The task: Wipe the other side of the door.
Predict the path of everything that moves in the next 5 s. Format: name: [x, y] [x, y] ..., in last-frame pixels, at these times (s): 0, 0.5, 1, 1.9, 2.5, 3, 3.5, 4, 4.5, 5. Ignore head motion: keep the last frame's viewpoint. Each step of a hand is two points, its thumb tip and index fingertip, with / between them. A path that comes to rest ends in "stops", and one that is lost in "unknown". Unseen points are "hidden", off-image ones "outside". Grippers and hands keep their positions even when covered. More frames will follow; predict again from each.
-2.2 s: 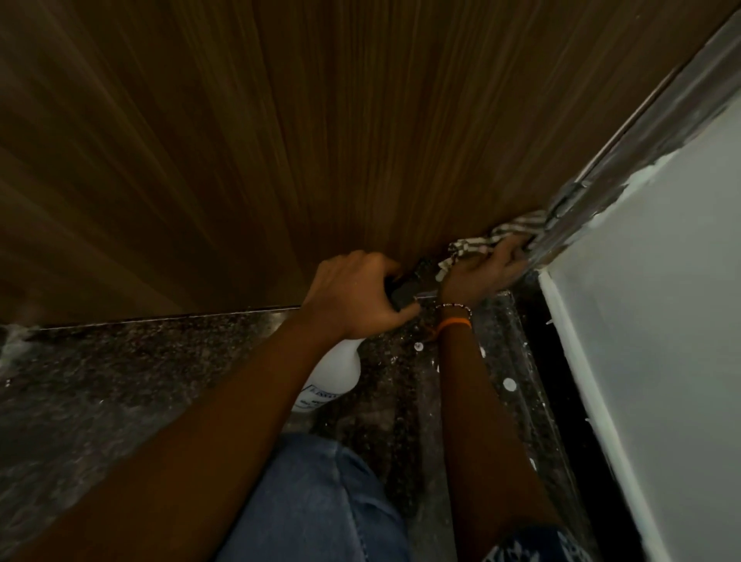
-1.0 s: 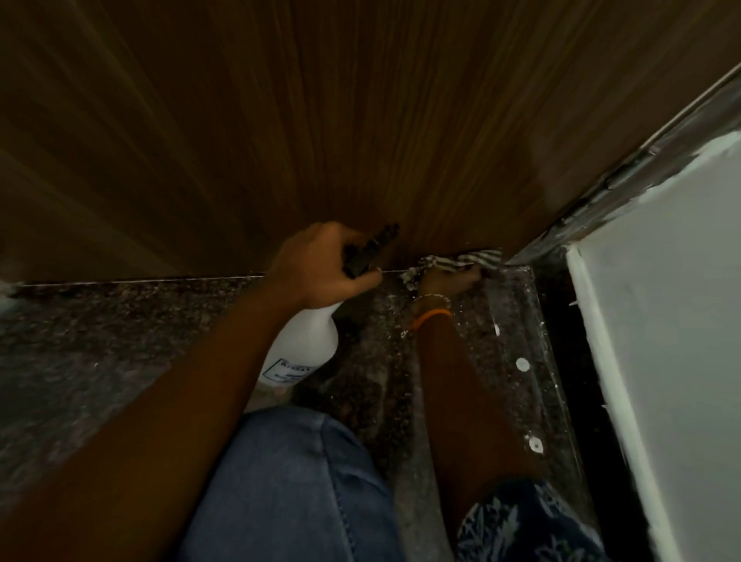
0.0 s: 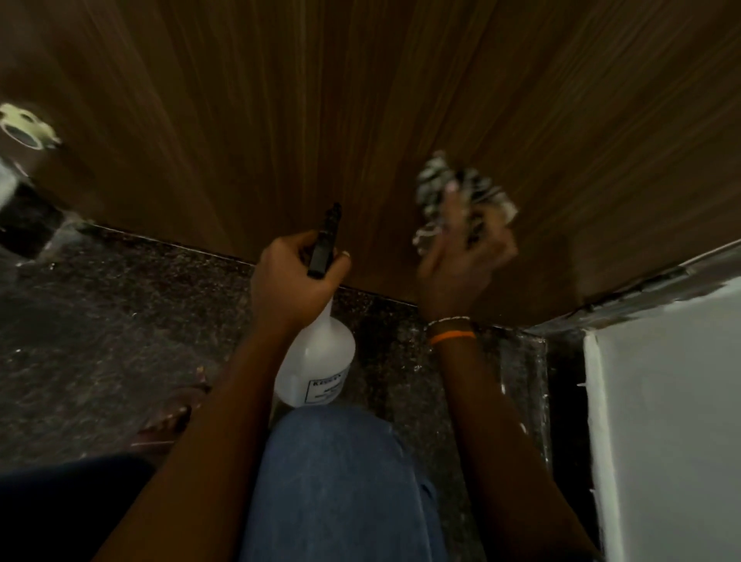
white spray bottle with black nozzle: [317, 345] [301, 348] [317, 343] [249, 355] [232, 282] hidden hidden hidden hidden hidden
checkered cloth: [461, 199] [413, 269] [527, 158] [432, 298] hidden hidden hidden hidden hidden hidden
left hand: [347, 250]/[336, 263] [333, 256]/[323, 272] [346, 253]/[337, 264] [281, 266]/[280, 274] [263, 162]/[257, 176] unknown
right hand: [447, 218]/[458, 186] [406, 290]/[388, 271] [501, 181]/[554, 147] [431, 326]/[434, 311] unknown

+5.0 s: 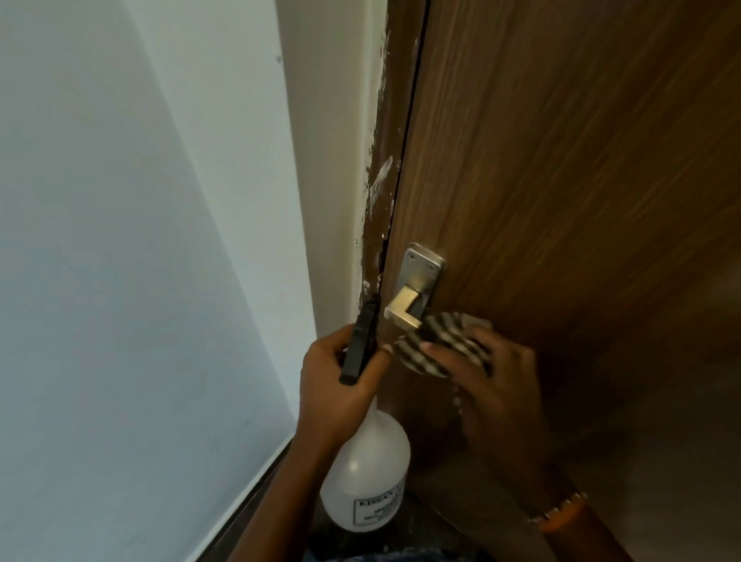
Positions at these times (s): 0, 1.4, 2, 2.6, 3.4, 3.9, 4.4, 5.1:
white spray bottle with black nozzle: [368, 447] [346, 434] [387, 436] [403, 512] [386, 541] [384, 518] [367, 549] [333, 539]
checkered cloth: [442, 343] [416, 284] [409, 329] [426, 354] [460, 367] [426, 302] [481, 364] [439, 372]
left hand: [393, 342]/[384, 355] [379, 333]/[374, 349] [404, 335]/[399, 339] [421, 392]/[413, 402] [408, 407]/[401, 422] [395, 386]/[394, 400] [390, 414]/[387, 421] [358, 407]/[354, 411]
right hand: [458, 367]/[434, 336] [428, 311]/[405, 287] [416, 348]/[411, 330] [430, 382]/[432, 359] [454, 350]/[456, 332] [450, 312]/[424, 285] [479, 354]/[473, 327] [451, 357]/[422, 330]

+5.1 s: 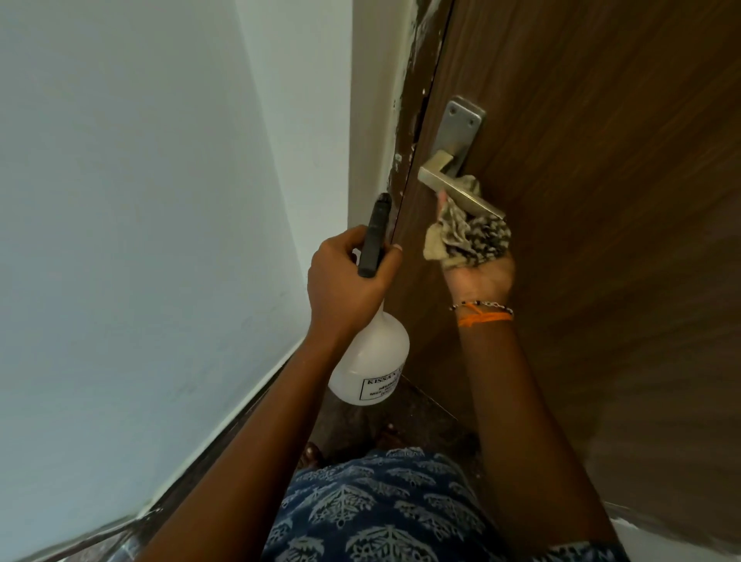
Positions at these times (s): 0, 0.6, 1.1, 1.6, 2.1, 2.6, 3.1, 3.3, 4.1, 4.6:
white spray bottle with black nozzle: [372, 342] [376, 336] [391, 324] [404, 291] [406, 298] [396, 332] [346, 373] [334, 396] [270, 450] [299, 413]
checkered cloth: [468, 231] [435, 101] [442, 157] [450, 173] [449, 177] [433, 199] [429, 187] [401, 202] [386, 293] [415, 230]
brown wooden door with metal handle: [585, 249] [585, 249] [585, 249] [605, 225] [603, 231] [595, 234] [584, 287] [582, 306] [566, 317] [606, 268]
left hand: [397, 238]/[391, 249] [402, 234]/[397, 248] [415, 223]/[411, 231] [447, 190]/[431, 201] [450, 196]/[433, 206] [436, 233]/[423, 234] [379, 264]/[374, 277] [367, 289]/[365, 296] [309, 329]/[314, 328] [344, 297]/[343, 297]
right hand: [481, 216]/[456, 190] [449, 146]/[450, 112] [461, 143]/[462, 157] [471, 176]/[452, 193] [474, 179]/[450, 201] [460, 201]/[435, 223] [419, 207]/[436, 176] [408, 237]/[402, 201] [354, 318]/[395, 310] [392, 236]/[425, 230]

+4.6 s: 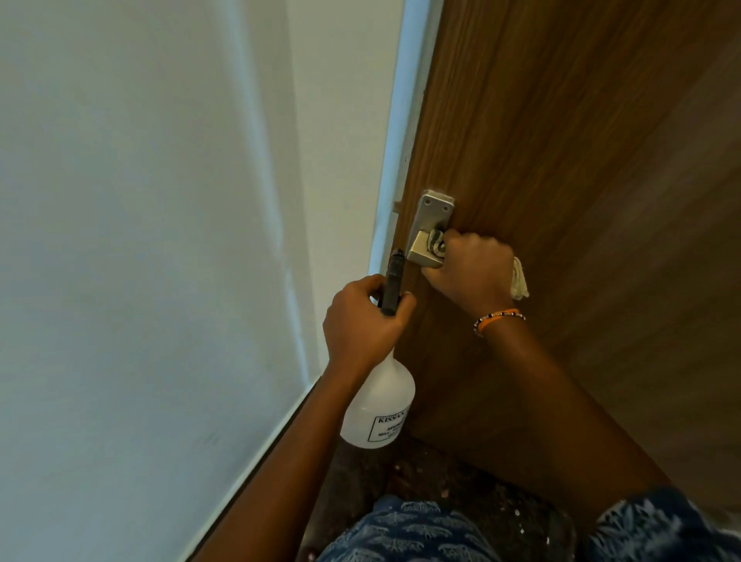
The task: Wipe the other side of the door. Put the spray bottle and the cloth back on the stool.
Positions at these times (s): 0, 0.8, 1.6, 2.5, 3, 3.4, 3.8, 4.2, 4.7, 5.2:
white spray bottle with black nozzle: [380, 388] [397, 337] [396, 333] [449, 311] [463, 309] [449, 312] [447, 314] [444, 324] [443, 382] outside
checkered cloth: [440, 245] [455, 213] [462, 209] [523, 220] [532, 235] [528, 228] [534, 226] [546, 265] [534, 366] outside
brown wooden door with metal handle: [585, 255] [566, 218] [586, 236] [614, 217] stops
left hand: [407, 289]/[401, 294] [422, 248]/[414, 254] [428, 244]/[419, 250] [499, 232]/[493, 240] [525, 235]/[515, 240] [511, 241]/[500, 249] [508, 243]/[498, 250] [507, 259]/[492, 267] [521, 334]/[510, 338] outside
right hand: [423, 251]/[447, 244] [433, 218]/[450, 222] [446, 219]/[471, 209] [510, 219]/[533, 218] [517, 239]/[540, 219] [516, 231]/[541, 218] [521, 225]/[542, 218] [560, 232]/[554, 237] [565, 338]/[555, 333] outside

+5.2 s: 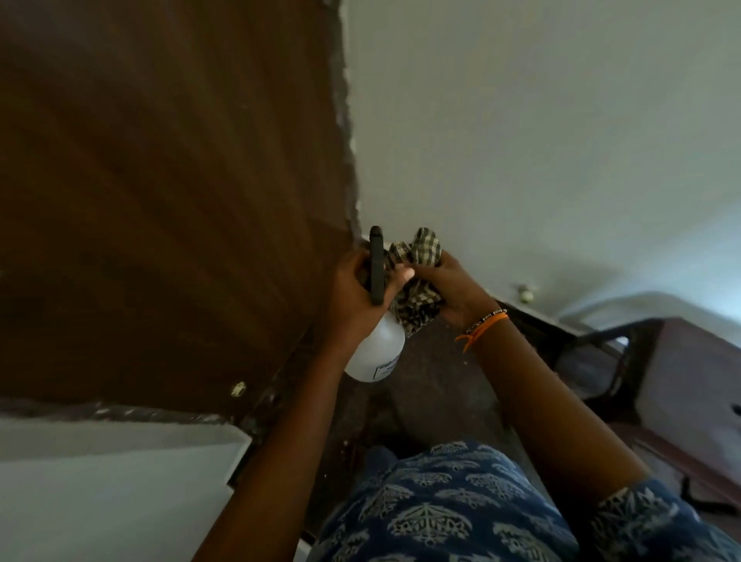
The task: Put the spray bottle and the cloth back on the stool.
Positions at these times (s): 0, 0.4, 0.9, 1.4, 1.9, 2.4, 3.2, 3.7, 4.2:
white spray bottle with black nozzle: [376, 337] [559, 385] [732, 440] [737, 396] [721, 383] stops
checkered cloth: [415, 278] [617, 364] outside outside outside outside outside outside outside
left hand: [415, 271]/[389, 272] [636, 370]/[599, 332] outside outside [735, 360]/[725, 339] [739, 412]/[735, 419] outside outside outside
right hand: [397, 269]/[398, 260] [636, 356]/[612, 351] outside outside outside outside outside outside outside

